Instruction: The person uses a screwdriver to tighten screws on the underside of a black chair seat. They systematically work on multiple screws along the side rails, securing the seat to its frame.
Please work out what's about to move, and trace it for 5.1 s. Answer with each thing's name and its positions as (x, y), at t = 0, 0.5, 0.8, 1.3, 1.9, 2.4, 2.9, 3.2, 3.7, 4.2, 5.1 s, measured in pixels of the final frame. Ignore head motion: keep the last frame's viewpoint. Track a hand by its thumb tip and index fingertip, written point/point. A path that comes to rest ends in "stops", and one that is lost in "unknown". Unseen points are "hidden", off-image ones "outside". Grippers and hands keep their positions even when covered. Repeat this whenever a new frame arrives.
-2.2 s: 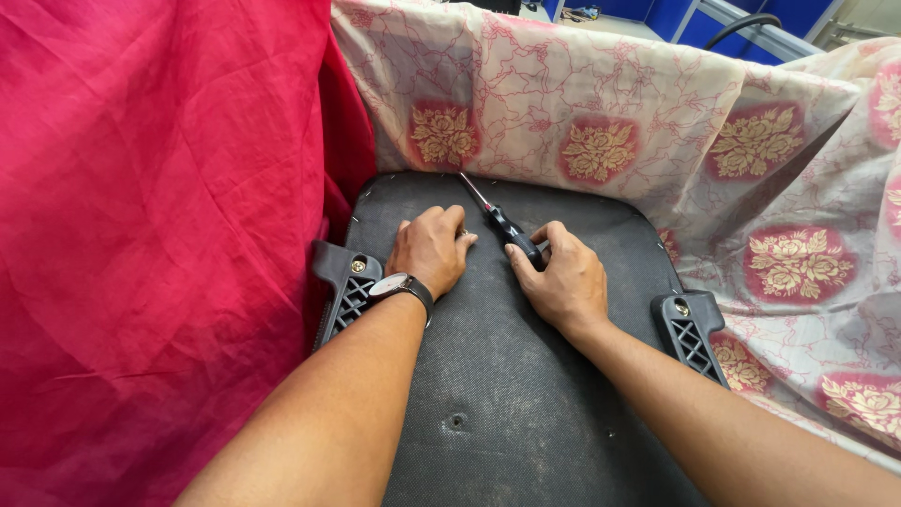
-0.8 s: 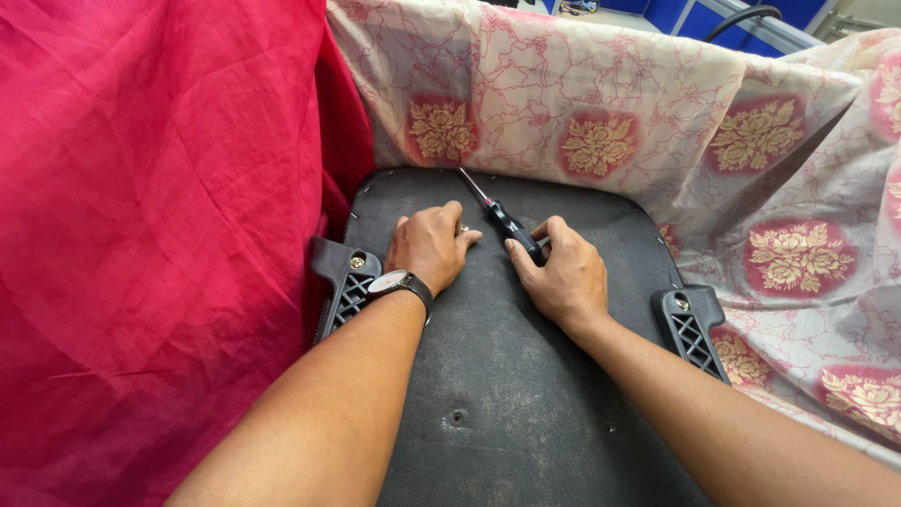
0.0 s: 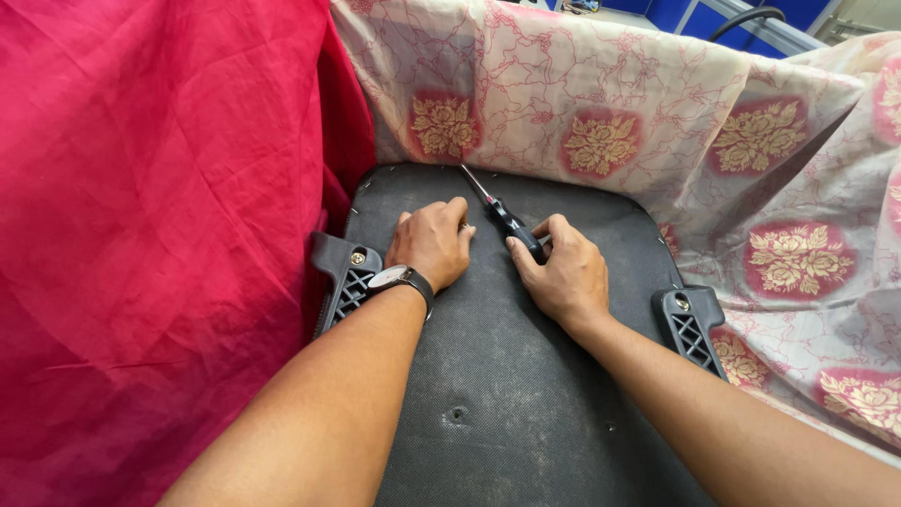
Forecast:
black-handled screwdriver: (504, 217) (505, 216) (504, 215) (504, 214) (504, 214) (504, 213) (504, 215) (503, 215) (504, 214) (503, 214) (525, 234)
right hand: (509, 242)/(540, 240) (509, 242)/(539, 240) (509, 241)/(539, 240) (510, 241)/(541, 238) (509, 241)/(541, 236) (509, 241)/(540, 236) (508, 241)/(539, 238) (507, 242)/(537, 238) (508, 240)/(539, 238) (508, 238)/(537, 236) (520, 266)/(549, 241)

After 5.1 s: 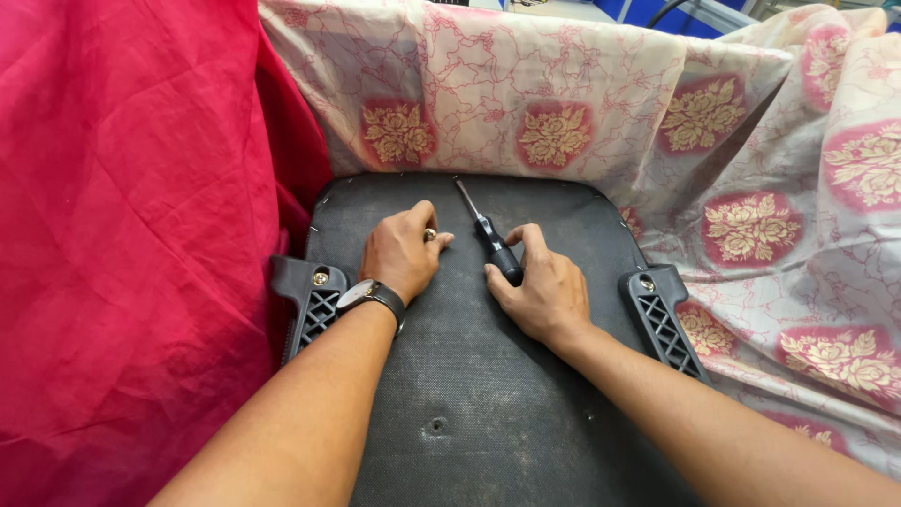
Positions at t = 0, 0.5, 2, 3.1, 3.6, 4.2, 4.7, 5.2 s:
black-handled screwdriver: (490, 237) (494, 229) (489, 224) (522, 250) (523, 277) (521, 277) (519, 269) (525, 263)
left hand: (450, 235)/(428, 230) (467, 237)/(447, 237) (487, 254)/(478, 246) (516, 292)/(510, 262) (535, 312)/(517, 267) (468, 289)/(447, 242) (437, 245)/(411, 207) (448, 283)/(410, 239)
right hand: (488, 269)/(514, 241) (484, 260)/(490, 237) (489, 269)/(490, 242) (700, 302)/(700, 304) (712, 306)/(705, 303) (506, 323)/(510, 271) (507, 310)/(510, 266) (514, 297)/(517, 257)

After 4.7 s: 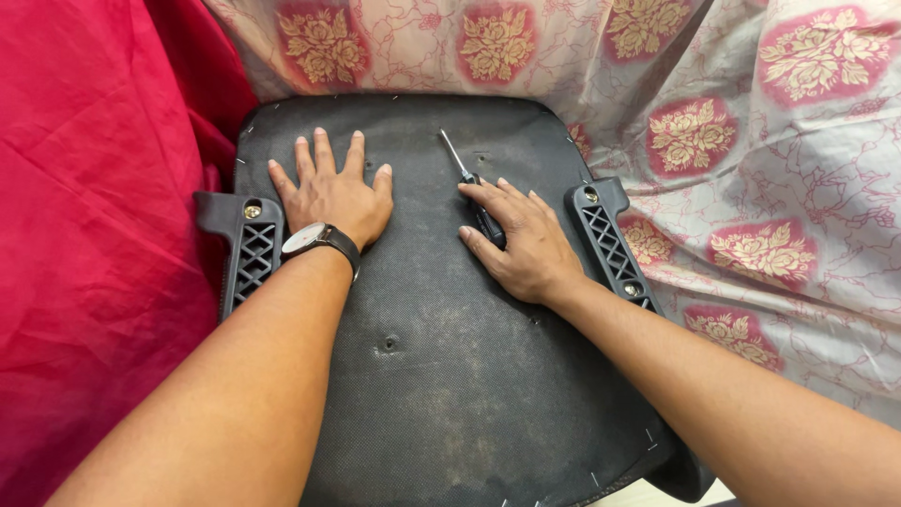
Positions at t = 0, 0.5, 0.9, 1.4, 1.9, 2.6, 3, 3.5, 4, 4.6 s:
black-handled screwdriver: (473, 190) (479, 183) (490, 184) (461, 209) (462, 234) (479, 295) (569, 325) (678, 322) (865, 336) (857, 413)
left hand: (386, 171)/(354, 132) (400, 210)/(355, 165) (418, 262)/(393, 203) (440, 290)/(418, 228) (437, 295)/(427, 240) (442, 353)/(414, 288) (528, 386)/(509, 319) (622, 411)/(611, 334) (719, 483)/(639, 329) (723, 481)/(673, 341)
right hand: (462, 233)/(464, 188) (468, 219)/(470, 179) (477, 216)/(485, 174) (455, 251)/(454, 205) (453, 279)/(452, 235) (490, 335)/(485, 285) (565, 349)/(579, 312) (681, 331)/(711, 303) (894, 275)/outside outside/(863, 335)

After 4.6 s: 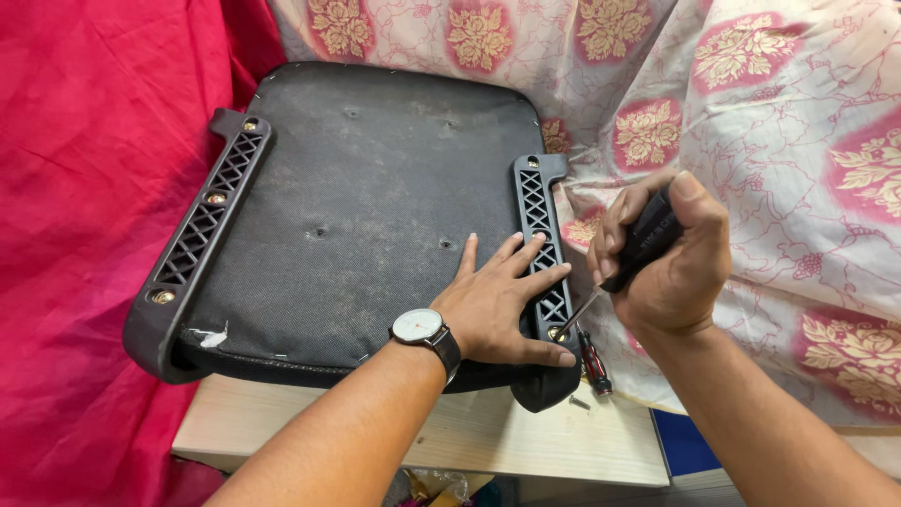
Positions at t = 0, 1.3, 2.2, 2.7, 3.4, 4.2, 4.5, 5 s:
black-handled screwdriver: (625, 269) (615, 259) (611, 259) (618, 259) (611, 259) (609, 252) stops
left hand: (569, 368)/(564, 265) (567, 366)/(564, 266) (568, 363)/(566, 267) (566, 363)/(566, 266) (604, 303)/(596, 296) (603, 294)/(568, 286) (608, 279)/(614, 271) (607, 292)/(593, 292)
right hand: (695, 178)/(637, 211) (671, 186)/(642, 190) (651, 168)/(627, 193) (689, 160)/(661, 173) (697, 133)/(632, 183) (685, 139)/(627, 177) (698, 126)/(645, 177) (701, 121)/(633, 175)

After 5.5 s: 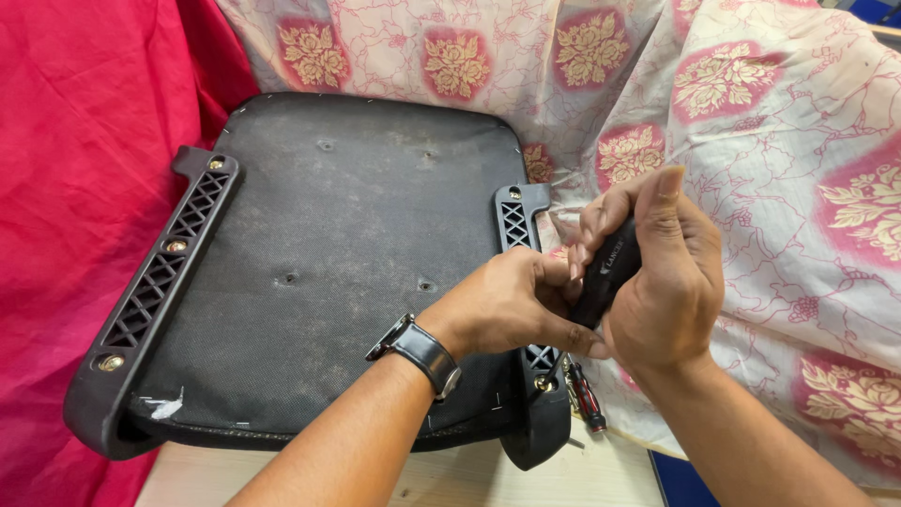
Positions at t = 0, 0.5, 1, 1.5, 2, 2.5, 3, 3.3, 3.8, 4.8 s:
black-handled screwdriver: (591, 304) (589, 305) (593, 302) (590, 301) (593, 306) (625, 266) (611, 192) (536, 229) (458, 259) (468, 252)
left hand: (604, 353)/(586, 326) (596, 346)/(557, 329) (596, 341)/(582, 323) (601, 344)/(583, 329) (563, 386)/(561, 361) (542, 391)/(546, 370) (540, 388)/(556, 371) (544, 378)/(558, 377) (541, 371)/(550, 372) (557, 405)/(544, 376)
right hand: (681, 170)/(618, 227) (653, 162)/(608, 222) (649, 166)/(614, 213) (631, 174)/(618, 209) (617, 190)/(613, 216) (709, 138)/(674, 185) (698, 136)/(690, 141) (591, 181)/(585, 184) (486, 273)/(495, 245) (495, 263)/(499, 247)

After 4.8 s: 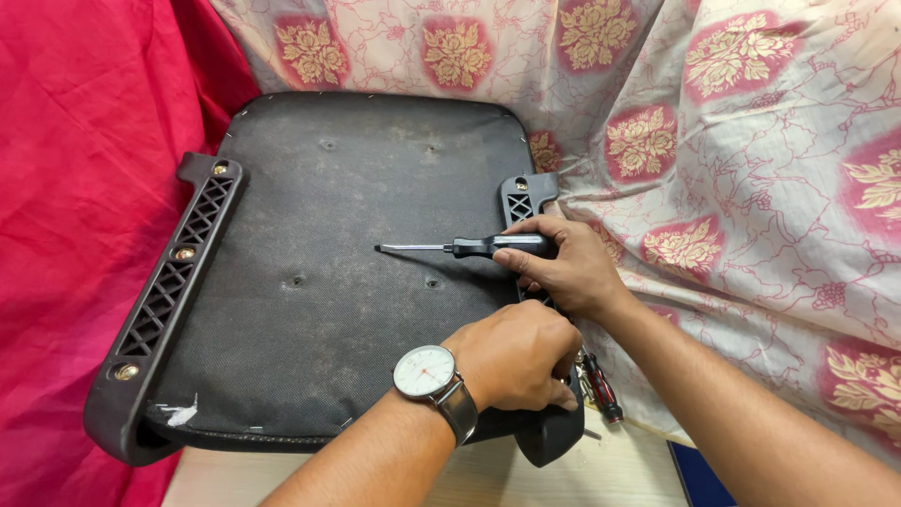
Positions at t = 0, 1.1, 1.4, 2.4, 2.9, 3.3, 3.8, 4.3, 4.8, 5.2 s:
black-handled screwdriver: (472, 248) (472, 244) (471, 244) (477, 243) (481, 243) (488, 240) (608, 184) (623, 254) (615, 296) (610, 303)
left hand: (569, 405)/(554, 375) (551, 379)/(555, 368) (545, 398)/(563, 384) (576, 380)/(562, 368) (570, 370)/(568, 362) (573, 376)/(565, 366) (557, 364)/(550, 355) (536, 381)/(520, 355) (555, 388)/(561, 345) (555, 385)/(563, 345)
right hand: (500, 258)/(504, 242) (501, 253)/(508, 242) (502, 253)/(510, 240) (506, 247)/(511, 240) (510, 248)/(514, 243) (520, 239)/(521, 233) (667, 98)/(624, 109) (699, 134)/(644, 207) (678, 181)/(626, 236) (679, 197)/(626, 248)

